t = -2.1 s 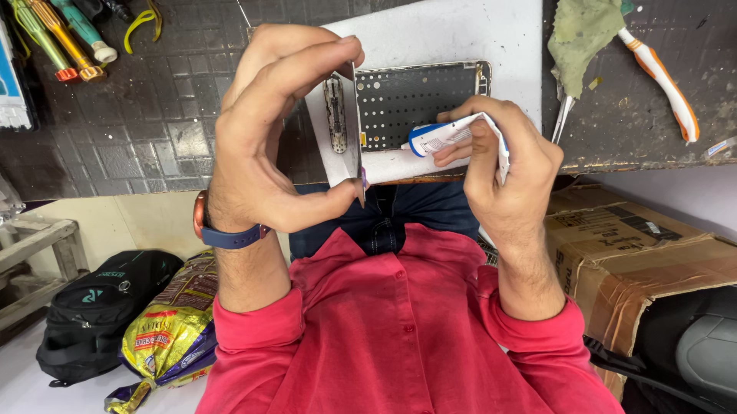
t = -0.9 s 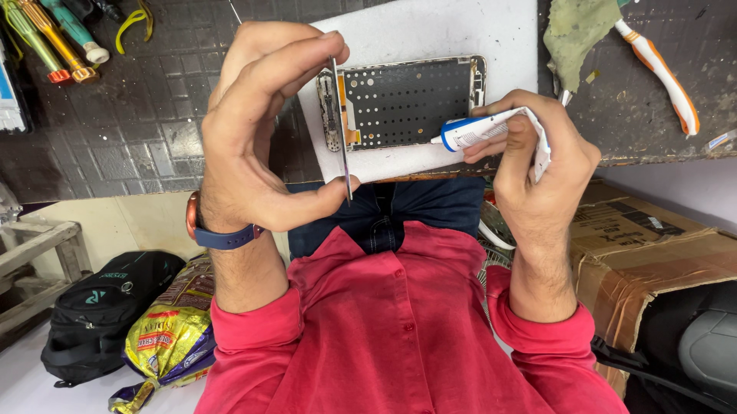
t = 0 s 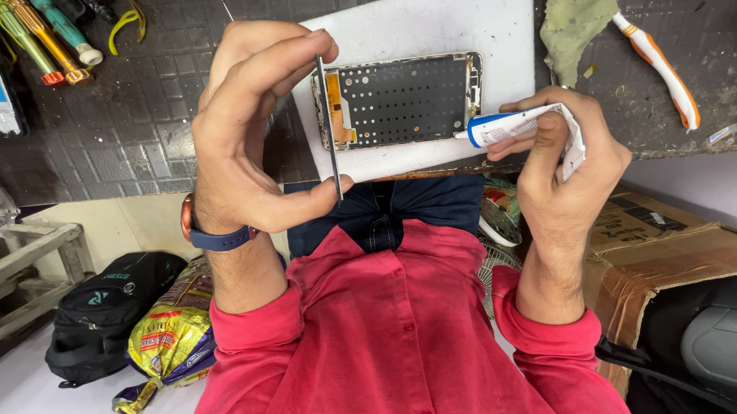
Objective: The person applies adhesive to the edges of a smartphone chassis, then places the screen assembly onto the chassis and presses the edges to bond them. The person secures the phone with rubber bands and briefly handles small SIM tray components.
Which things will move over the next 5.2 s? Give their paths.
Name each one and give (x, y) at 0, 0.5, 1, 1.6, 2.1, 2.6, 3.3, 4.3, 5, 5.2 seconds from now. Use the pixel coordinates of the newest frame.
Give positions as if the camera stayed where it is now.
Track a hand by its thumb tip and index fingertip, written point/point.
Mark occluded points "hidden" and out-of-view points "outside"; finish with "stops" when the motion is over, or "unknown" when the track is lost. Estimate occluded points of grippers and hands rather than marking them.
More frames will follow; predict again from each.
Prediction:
white and blue glue tube: (525, 124) (539, 125) (544, 126) (550, 125) (550, 124) (549, 122) (622, 119) (569, 92) stops
right hand: (544, 106)/(534, 96) (564, 104)/(550, 97) (569, 104)/(554, 105) (579, 106)/(563, 106) (581, 107)/(563, 103) (584, 108)/(566, 103) (640, 122)/(640, 99) (572, 99)/(564, 79) (574, 93)/(565, 76) (569, 95)/(566, 72)

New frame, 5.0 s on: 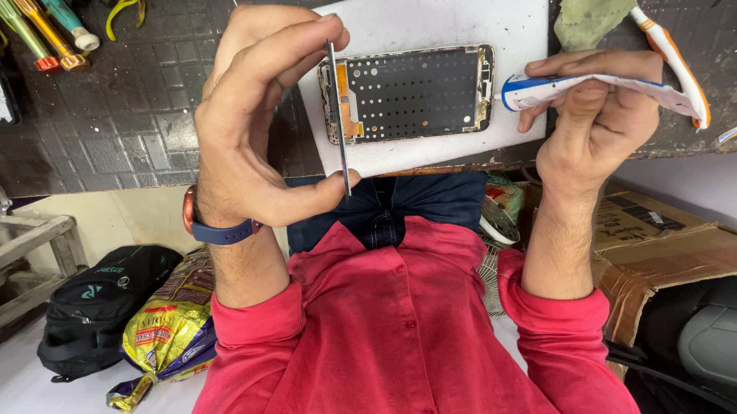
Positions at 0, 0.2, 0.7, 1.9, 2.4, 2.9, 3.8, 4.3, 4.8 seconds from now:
white and blue glue tube: (585, 85) (585, 85) (585, 85) (585, 74) (589, 69) (464, 116) (418, 75) (431, 74) (445, 74)
right hand: (592, 88)/(581, 71) (587, 90)/(582, 67) (587, 87)/(584, 64) (593, 84)/(592, 51) (602, 71)/(598, 45) (465, 112)/(469, 90) (426, 75)/(420, 50) (439, 72)/(433, 57) (451, 69)/(446, 57)

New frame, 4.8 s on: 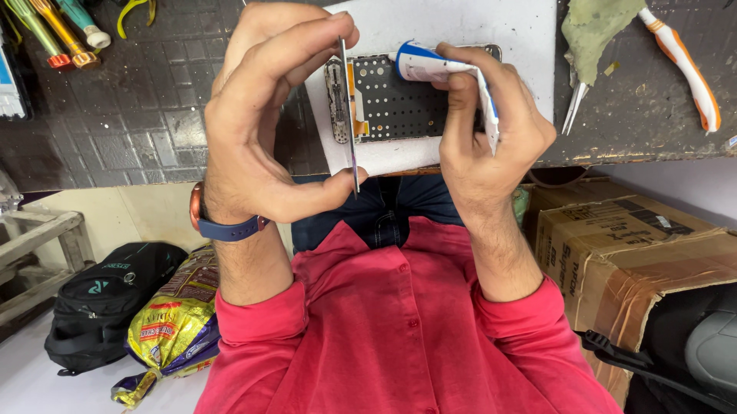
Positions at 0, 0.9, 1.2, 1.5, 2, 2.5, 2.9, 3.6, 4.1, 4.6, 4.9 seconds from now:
white and blue glue tube: (453, 71) (478, 71) (486, 70) (488, 67) (500, 66) (513, 66) (524, 63) (531, 64) (533, 65) (541, 67) (547, 65)
phone screen assembly: (350, 115) (344, 112) (345, 113) (345, 114) (343, 114) (337, 114) (331, 112) stops
left hand: (362, 163)/(335, 40) (360, 163)/(333, 38) (360, 164)/(333, 38) (358, 163)/(333, 32) (354, 161)/(331, 31) (353, 163)/(327, 14) (350, 161)/(329, 22) stops
right hand: (459, 67)/(455, 55) (489, 63)/(487, 55) (498, 65)/(494, 54) (501, 60)/(496, 52) (513, 62)/(510, 48) (528, 62)/(524, 51) (538, 58)/(536, 46) (549, 57)/(545, 45) (548, 60)/(546, 45) (559, 60)/(555, 46) (565, 61)/(559, 47)

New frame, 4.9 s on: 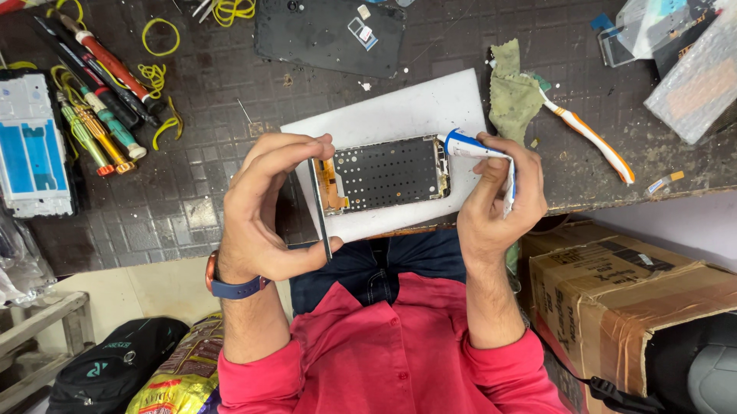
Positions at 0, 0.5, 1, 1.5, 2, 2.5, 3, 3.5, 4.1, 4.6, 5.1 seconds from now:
white and blue glue tube: (485, 153) (489, 154) (489, 155) (492, 157) (491, 161) (491, 165) (490, 160) (509, 160) (542, 181) (576, 180) (452, 177)
right hand: (496, 151)/(492, 139) (503, 151)/(498, 139) (504, 151)/(498, 140) (506, 153)/(499, 140) (505, 160)/(499, 148) (507, 167)/(498, 151) (503, 157)/(496, 145) (526, 158)/(521, 143) (552, 179)/(551, 158) (573, 178)/(567, 155) (451, 171)/(451, 160)

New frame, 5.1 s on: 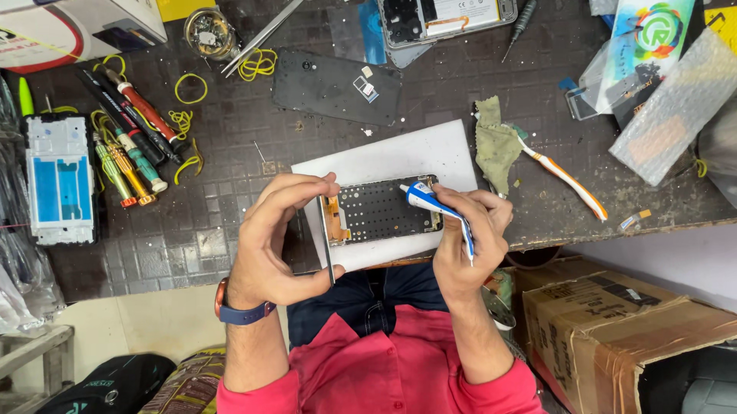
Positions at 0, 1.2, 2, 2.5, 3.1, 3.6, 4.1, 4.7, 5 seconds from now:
white and blue glue tube: (442, 208) (433, 207) (504, 244) (494, 241) (490, 234) (487, 227) (491, 232) (514, 247) (517, 255)
phone screen assembly: (326, 238) (325, 242) (325, 239) (328, 238) (333, 236) (330, 235) (330, 239) (343, 236) (353, 232)
left hand: (339, 268)/(326, 189) (337, 268)/(325, 190) (341, 266)/(324, 188) (341, 266)/(327, 188) (343, 264)/(330, 184) (341, 264)/(327, 184) (342, 268)/(329, 182) (344, 267)/(339, 181) (353, 267)/(348, 182)
right hand: (441, 203)/(441, 193) (437, 199)/(433, 190) (522, 239)/(513, 232) (509, 237)/(502, 231) (506, 231)/(497, 224) (501, 227)/(495, 218) (507, 231)/(501, 222) (530, 243)/(520, 233) (529, 242)/(519, 237)

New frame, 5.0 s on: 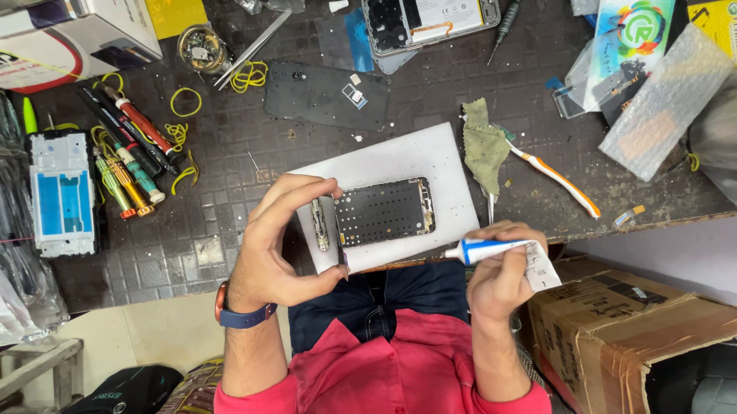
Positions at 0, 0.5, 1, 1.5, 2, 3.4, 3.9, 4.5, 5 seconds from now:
white and blue glue tube: (507, 253) (487, 280) (451, 272) (450, 266) (463, 256) (452, 259) (519, 234) (483, 199) (479, 201)
phone screen assembly: (340, 233) (353, 223) (390, 212) (397, 205) (399, 206) (392, 181) stops
smartphone chassis: (373, 213) (373, 213) (373, 213) (391, 205) (391, 205) (390, 181) stops
white foam pad: (383, 202) (383, 202) (383, 202) (385, 193) (383, 193) (370, 205) stops
left hand: (341, 268)/(333, 185) (361, 259)/(358, 179) (395, 249)/(401, 168) (403, 239)/(403, 166) (401, 239)/(399, 168) (419, 196)/(365, 157) (418, 194)/(360, 158) (419, 189)/(358, 158) (417, 195)/(363, 157)
right hand: (518, 239)/(508, 235) (490, 266)/(469, 276) (453, 253)/(422, 244) (454, 252)/(428, 232) (467, 240)/(438, 226) (457, 249)/(469, 224) (524, 217)/(489, 234) (493, 183)/(463, 190) (489, 186)/(460, 186)

